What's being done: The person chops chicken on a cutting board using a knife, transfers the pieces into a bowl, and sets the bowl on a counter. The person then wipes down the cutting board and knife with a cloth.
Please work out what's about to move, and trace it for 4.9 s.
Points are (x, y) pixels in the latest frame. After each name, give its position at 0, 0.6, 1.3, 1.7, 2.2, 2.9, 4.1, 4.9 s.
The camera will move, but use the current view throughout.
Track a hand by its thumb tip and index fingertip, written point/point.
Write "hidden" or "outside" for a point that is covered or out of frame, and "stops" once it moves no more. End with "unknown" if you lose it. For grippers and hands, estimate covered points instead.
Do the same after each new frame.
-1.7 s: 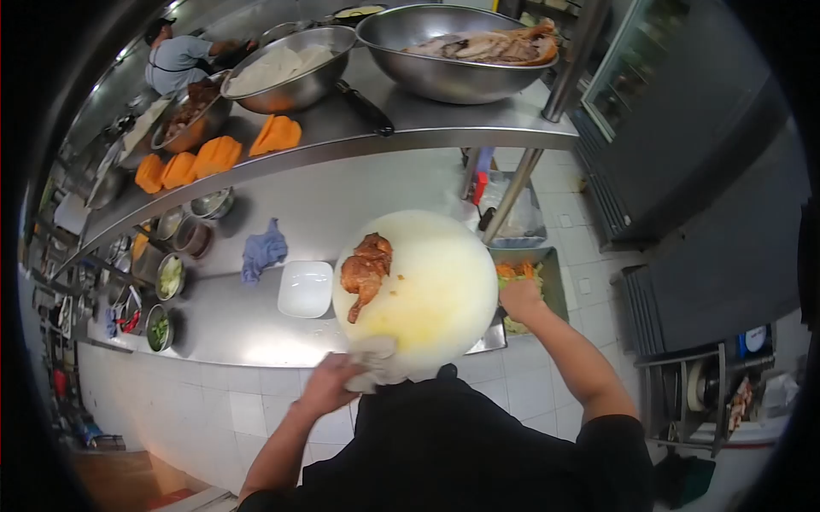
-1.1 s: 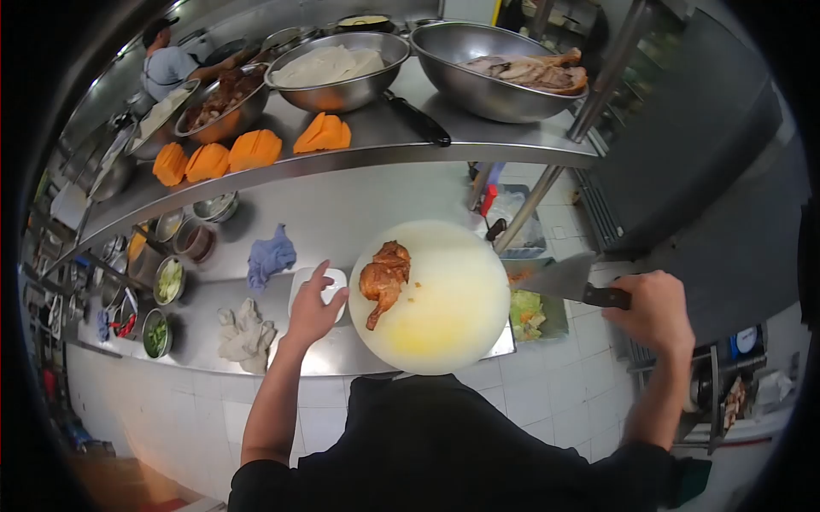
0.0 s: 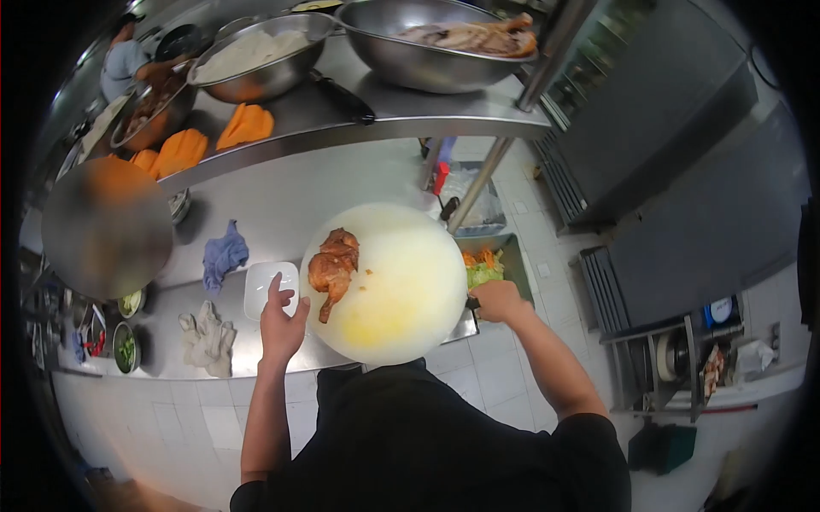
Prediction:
large brown-handled cleaver: hidden hidden (502, 281) (462, 296) (421, 305) (425, 305) (356, 281) (363, 360)
roast chicken with leg: (333, 268) (333, 268) (339, 269) (376, 274) (370, 272) (366, 281) (364, 275) (368, 291)
left hand: (305, 299)/(278, 271) (295, 329)/(267, 304) (333, 282)/(303, 256) (362, 278)/(336, 233) (369, 296)/(330, 232) (346, 285)/(294, 240) (341, 297)/(312, 264) (334, 301)/(333, 249)
right hand: (485, 300)/(484, 295) (452, 188)/(460, 188) (572, 286)/(568, 276) (498, 341)/(500, 328) (467, 350)/(469, 324) (465, 352)/(465, 324) (398, 319)/(403, 293) (403, 405)/(403, 374)

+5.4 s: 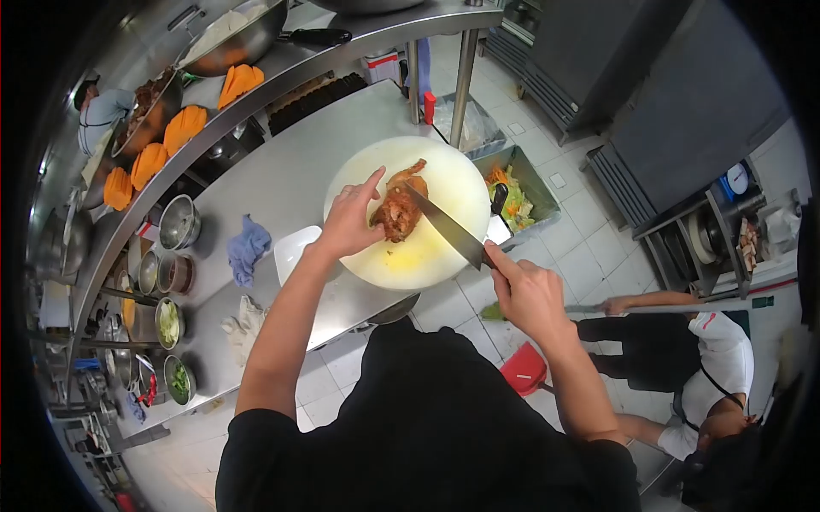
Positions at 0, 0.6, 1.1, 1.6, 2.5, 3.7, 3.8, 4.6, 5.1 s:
large brown-handled cleaver: (452, 230) (476, 233) (473, 234) (428, 227) (357, 189) (459, 198) (473, 190) (501, 216) (483, 207)
roast chicken with leg: (401, 206) (398, 207) (408, 202) (406, 206) (388, 202) (394, 229) (389, 209) (437, 196) (436, 196)
roast chicken wing piece: hidden hidden hidden hidden (381, 243) (359, 235) stops
left hand: (378, 227)/(383, 168) (268, 311)/(245, 317) (402, 201)/(399, 191) (381, 222)/(378, 217) (368, 251)/(360, 239) (421, 178)/(397, 153) (439, 177)/(412, 149) (414, 193)/(394, 168) (417, 197)/(411, 187)
right hand: (500, 271)/(491, 244) (510, 277)/(514, 247) (504, 287)/(501, 248) (470, 282)/(464, 243) (411, 272)/(393, 227) (498, 235)/(501, 199) (508, 233)/(515, 199) (553, 254)/(544, 229) (538, 240)/(528, 216)

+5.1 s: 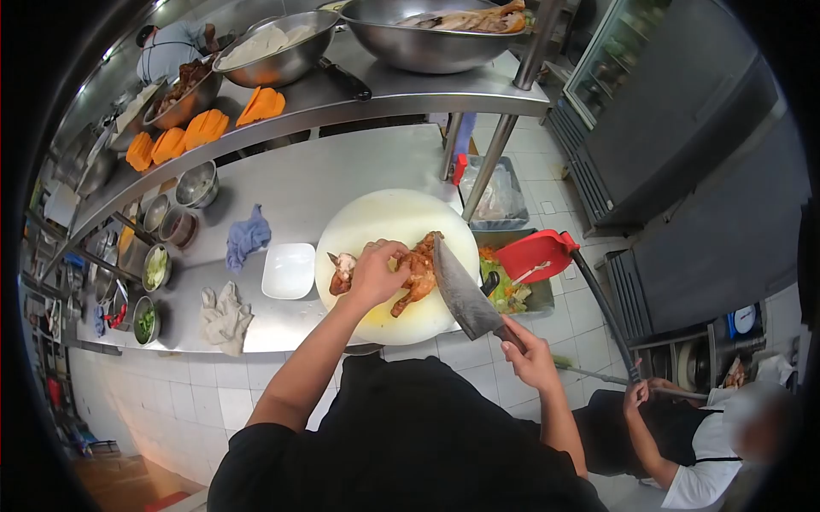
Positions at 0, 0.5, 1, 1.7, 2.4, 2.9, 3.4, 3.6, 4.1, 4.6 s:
large brown-handled cleaver: (464, 293) (464, 285) (445, 261) (439, 258) (416, 257) (411, 260) (418, 264) (423, 276) (456, 243) (424, 246)
roast chicken with leg: (419, 271) (412, 274) (408, 275) (407, 273) (397, 278) (397, 278) (402, 290) (393, 301) (384, 303) (384, 303)
left hand: (405, 262)/(403, 251) (400, 265)/(401, 253) (398, 265)/(399, 255) (398, 265)/(393, 239) (389, 202)/(379, 171) (443, 190)/(432, 146) (424, 301)/(412, 251) (409, 307)/(404, 255) (426, 275)/(418, 234) (415, 276)/(407, 246)
right hand: (505, 343)/(505, 317) (508, 329)/(506, 302) (497, 298)/(489, 267) (490, 289)/(482, 260) (445, 300)/(437, 261) (441, 309)/(432, 270) (450, 318)/(452, 282) (463, 325)/(471, 285) (484, 296)/(494, 276) (453, 292)/(462, 274)

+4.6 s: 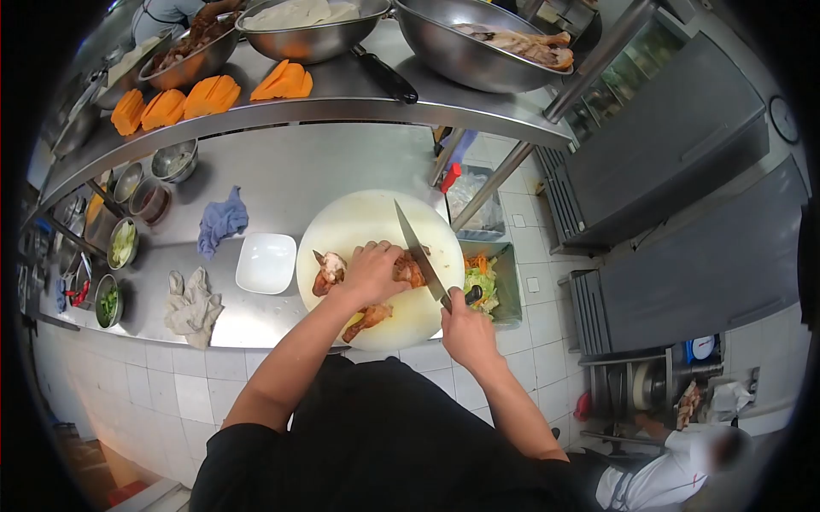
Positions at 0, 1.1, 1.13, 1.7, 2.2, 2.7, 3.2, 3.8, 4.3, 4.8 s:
large brown-handled cleaver: (420, 256) (423, 259) (421, 255) (409, 263) (404, 269) (411, 278) (416, 283) (449, 312) (364, 259) (350, 226)
roast chicken body piece: (410, 268) (407, 267) (407, 267) (407, 266) (406, 272) (406, 272) (406, 272) (418, 272) (340, 222) (258, 267)
left hand: (405, 284)/(398, 252) (403, 206)/(401, 177) (398, 210)/(396, 182) (393, 283)/(391, 254) (437, 189)/(429, 154) (455, 237)/(452, 198) (437, 219)/(426, 170) (400, 297)/(433, 241) (337, 253)/(339, 183) (256, 275)/(241, 225)
right hand: (446, 305)/(456, 288) (444, 311)/(454, 290) (444, 312)/(454, 290) (418, 325)/(430, 306) (419, 318)/(427, 303) (426, 311)/(431, 299) (429, 320)/(438, 304) (462, 359)/(459, 355) (391, 292)/(389, 281) (381, 276)/(385, 263)

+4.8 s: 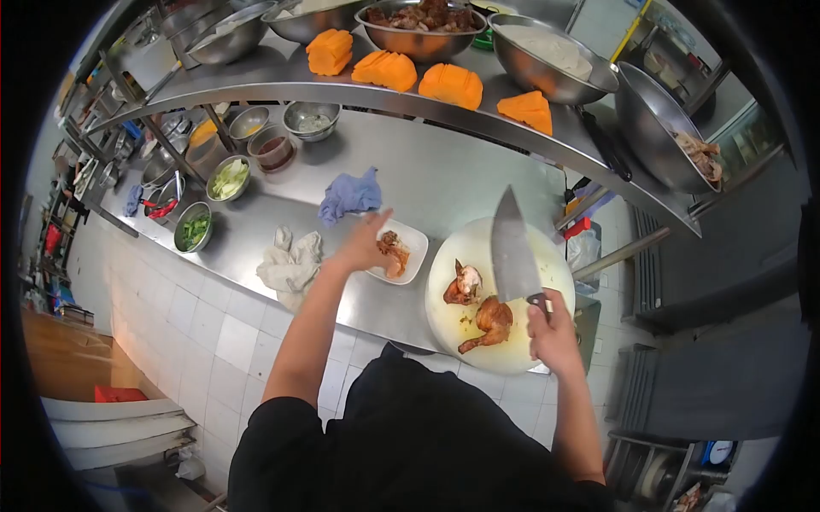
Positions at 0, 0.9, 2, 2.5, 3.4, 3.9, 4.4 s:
large brown-handled cleaver: (514, 252) (562, 321) (552, 321) (542, 317) (540, 342) (544, 336) (535, 319)
roast chicken with leg: (489, 323) (521, 315) (532, 322) (542, 328) (542, 328) (542, 328) (532, 321)
left hand: (391, 263)/(388, 209) (515, 326)/(533, 296) (525, 329)/(529, 319) (541, 308)/(544, 296) (574, 323)/(595, 291) (585, 328)/(601, 293) (504, 316)/(508, 313)
right hand: (530, 306)/(532, 295) (567, 365)/(577, 353) (548, 380)/(560, 366) (537, 369)/(548, 363) (541, 365)/(550, 360) (541, 368)/(550, 365) (527, 378)/(540, 365)

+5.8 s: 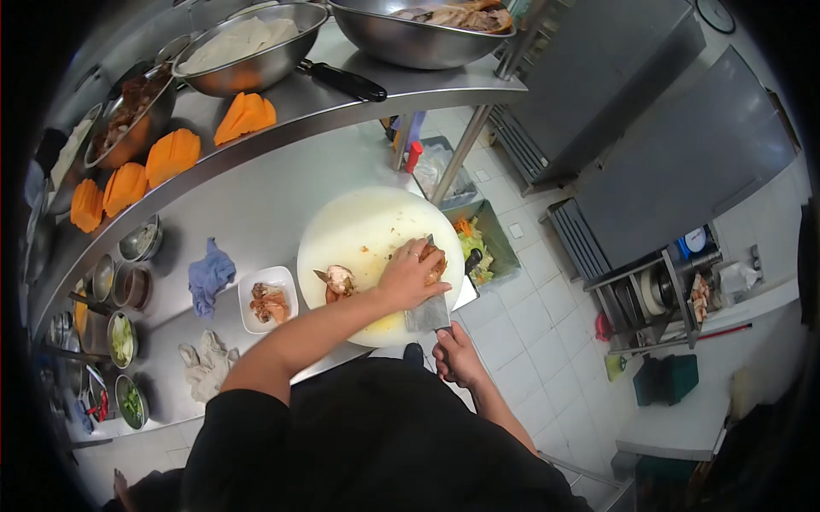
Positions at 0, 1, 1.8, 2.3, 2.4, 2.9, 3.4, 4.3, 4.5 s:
large brown-handled cleaver: (428, 307) (426, 288) (325, 337) (301, 354) (295, 352) (349, 347) (428, 315) (415, 246) (405, 260)
roast chicken with leg: (429, 261) (412, 251) (303, 308) (277, 332) (271, 329) (264, 332) stops
roast chicken wing piece: (337, 283) (337, 283) (337, 283) (337, 283) (337, 283) (337, 283) (337, 283) (385, 279) (386, 279)
roast chicken body piece: (269, 303) (270, 303) (266, 328) hidden hidden hidden hidden hidden hidden
white square bowl: (268, 300) (269, 298) (262, 325) stops
left hand: (446, 290)/(445, 255) (264, 324)/(258, 327) (275, 336)/(272, 317) (280, 341)/(256, 307) (283, 336)/(263, 308) (284, 313)/(263, 296) (300, 307)/(274, 288) (389, 284)/(382, 271) (389, 283)/(380, 271)
right hand: (440, 328)/(440, 332) (449, 308)/(446, 307) (356, 341)/(357, 342) (316, 350)/(320, 351) (308, 348)/(314, 349) (397, 355)/(395, 353) (481, 331)/(478, 330) (459, 283)/(461, 267) (443, 291)/(448, 278)

